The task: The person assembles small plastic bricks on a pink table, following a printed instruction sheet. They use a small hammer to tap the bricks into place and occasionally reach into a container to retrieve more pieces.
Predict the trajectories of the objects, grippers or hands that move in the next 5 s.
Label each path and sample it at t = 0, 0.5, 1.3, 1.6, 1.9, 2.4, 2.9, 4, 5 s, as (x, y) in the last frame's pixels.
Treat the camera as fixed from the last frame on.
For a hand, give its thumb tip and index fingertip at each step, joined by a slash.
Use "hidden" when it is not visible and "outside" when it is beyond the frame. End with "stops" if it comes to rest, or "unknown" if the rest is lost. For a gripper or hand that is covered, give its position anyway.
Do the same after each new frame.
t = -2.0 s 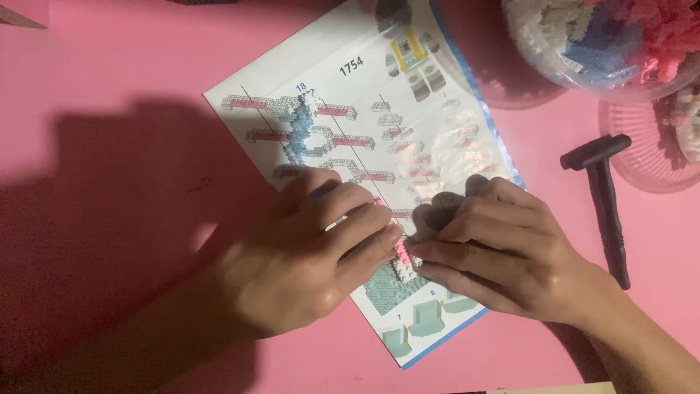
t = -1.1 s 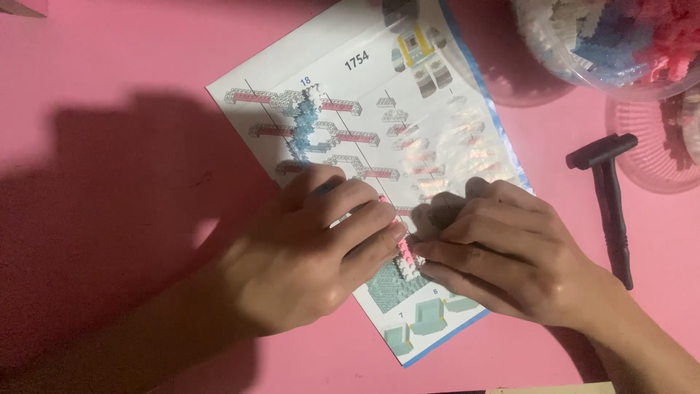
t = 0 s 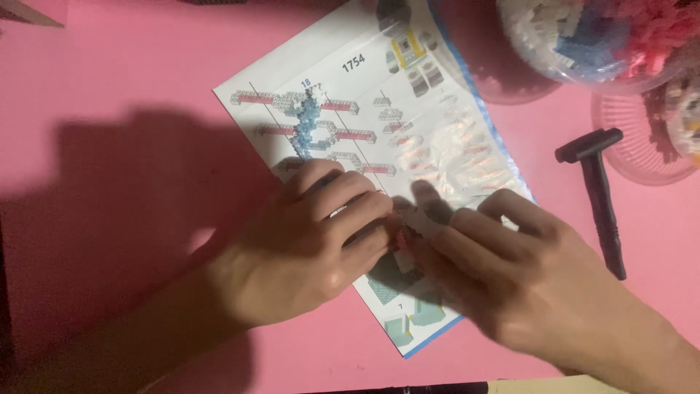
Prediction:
small black hammer: (598, 190) (598, 190) (515, 296) (523, 287) (547, 339) (536, 311) (520, 279) (595, 194) (588, 185)
pink, white and blue brick assembly: (394, 217) (398, 222) (394, 231) (392, 232) (395, 230) (400, 223) (394, 229) (384, 231) (371, 200)
left hand: (379, 225)/(366, 240) (402, 219)/(389, 229) (391, 233)/(384, 235) (390, 234)/(380, 235) (387, 238)/(387, 230) (384, 231)/(394, 221) (391, 231)/(383, 229) (376, 213)/(389, 208) (365, 206)/(363, 188)
right hand: (420, 252)/(406, 232) (601, 260)/(643, 247) (583, 346)/(557, 361) (562, 375)/(538, 359) (550, 393)/outside (550, 390)/(555, 392) (540, 384)/(547, 324) (633, 244)/(667, 235) (420, 261)/(416, 224)

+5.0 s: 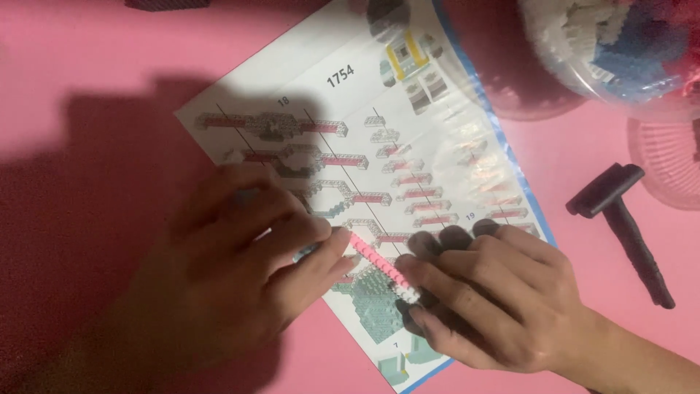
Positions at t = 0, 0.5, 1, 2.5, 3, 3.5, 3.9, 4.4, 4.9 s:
pink, white and blue brick assembly: (358, 243) (360, 250) (360, 250) (361, 254) (350, 240) (346, 255) (343, 275) (365, 275) (350, 273)
left hand: (349, 254)/(342, 245) (360, 266)/(354, 243) (360, 263)/(353, 237) (346, 260)/(356, 229) (356, 255)/(346, 233) (372, 280)/(335, 250) (314, 256)/(291, 214) (302, 293)/(352, 283) (360, 300)/(394, 284)
right hand: (414, 310)/(411, 265) (406, 287)/(404, 247) (401, 301)/(400, 245) (396, 309)/(422, 282) (397, 331)/(421, 241) (409, 288)/(430, 260) (423, 290)/(432, 260) (433, 308)/(426, 309) (439, 316)/(423, 283)

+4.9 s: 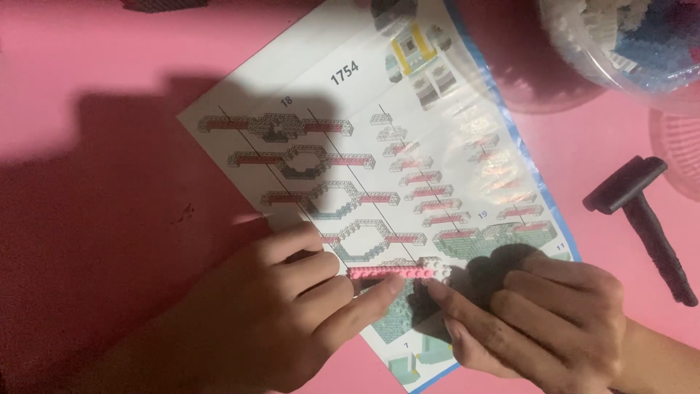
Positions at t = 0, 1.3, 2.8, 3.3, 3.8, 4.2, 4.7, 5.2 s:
left hand: (367, 299)/(402, 283) (388, 310)/(391, 270) (388, 311)/(392, 268) (389, 310)/(397, 265) (387, 307)/(394, 267) stops
right hand: (450, 315)/(432, 282) (472, 305)/(481, 304) (455, 299)/(429, 259) (433, 300)/(415, 239) (441, 299)/(423, 246) (440, 272)/(420, 237) (433, 273)/(410, 236) (423, 277)/(407, 232)

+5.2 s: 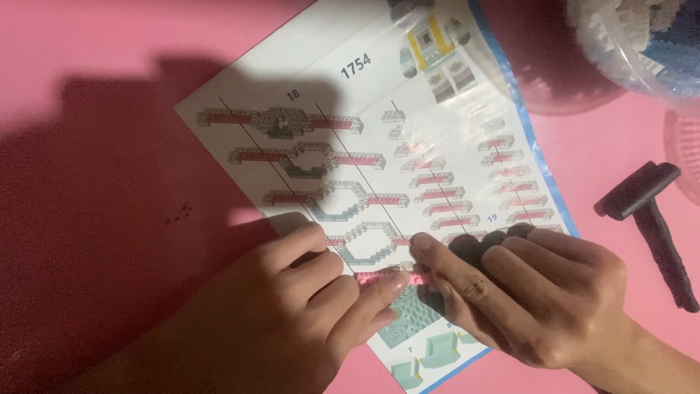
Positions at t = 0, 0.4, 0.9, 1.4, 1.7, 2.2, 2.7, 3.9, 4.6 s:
pink, white and blue brick assembly: (364, 278) (364, 279) (370, 285) (405, 290) (414, 324) (404, 302) (443, 275) (410, 230) (415, 239)
left hand: (396, 309)/(402, 268) (397, 308)/(401, 269) (407, 315)/(401, 272) (421, 301)/(382, 285) (441, 326)/(384, 317) outside (424, 275)/(411, 234) (371, 213)/(400, 220) (432, 324)/(440, 197)
right hand: (433, 283)/(417, 235) (423, 279)/(406, 235) (421, 316)/(403, 242) (427, 344)/(451, 303) (454, 373)/(454, 331) (468, 350)/(460, 313) (441, 316)/(516, 361) outside (474, 308)/(450, 258)

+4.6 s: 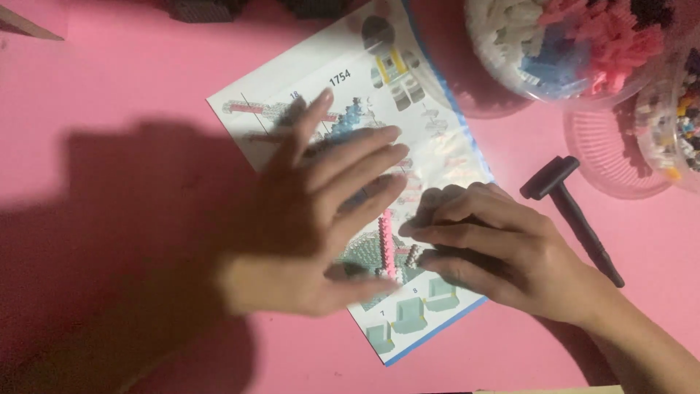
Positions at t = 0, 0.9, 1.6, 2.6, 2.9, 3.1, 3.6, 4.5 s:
small white brick: (413, 256) (402, 258) (397, 262) (397, 263) (414, 258) (414, 258) (413, 258) (397, 260)
left hand: (400, 290)/(403, 183) (400, 306)/(406, 169) (402, 307)/(407, 169) (404, 306)/(406, 167) (402, 305)/(405, 166) stops
right hand: (432, 272)/(412, 231) (406, 277)/(406, 243) (399, 278)/(403, 253) (403, 287)/(397, 251) (415, 277)/(424, 243) (416, 282)/(427, 241) (414, 279)/(428, 242) (393, 277)/(405, 247)

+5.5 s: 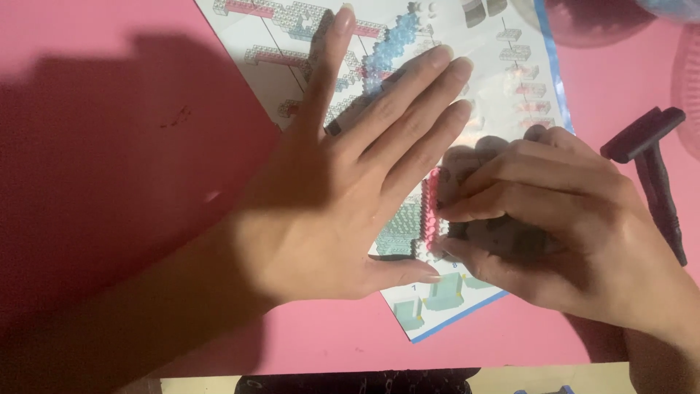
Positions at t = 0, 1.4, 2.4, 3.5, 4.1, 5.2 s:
small white brick: (443, 228) (447, 230) (447, 225) (461, 217) (445, 226) (446, 226)
right hand: (439, 247)/(454, 223) (464, 253)/(454, 211) (457, 242)/(457, 207) (460, 235)/(474, 201) (443, 236)/(456, 211) (442, 245)/(459, 216)

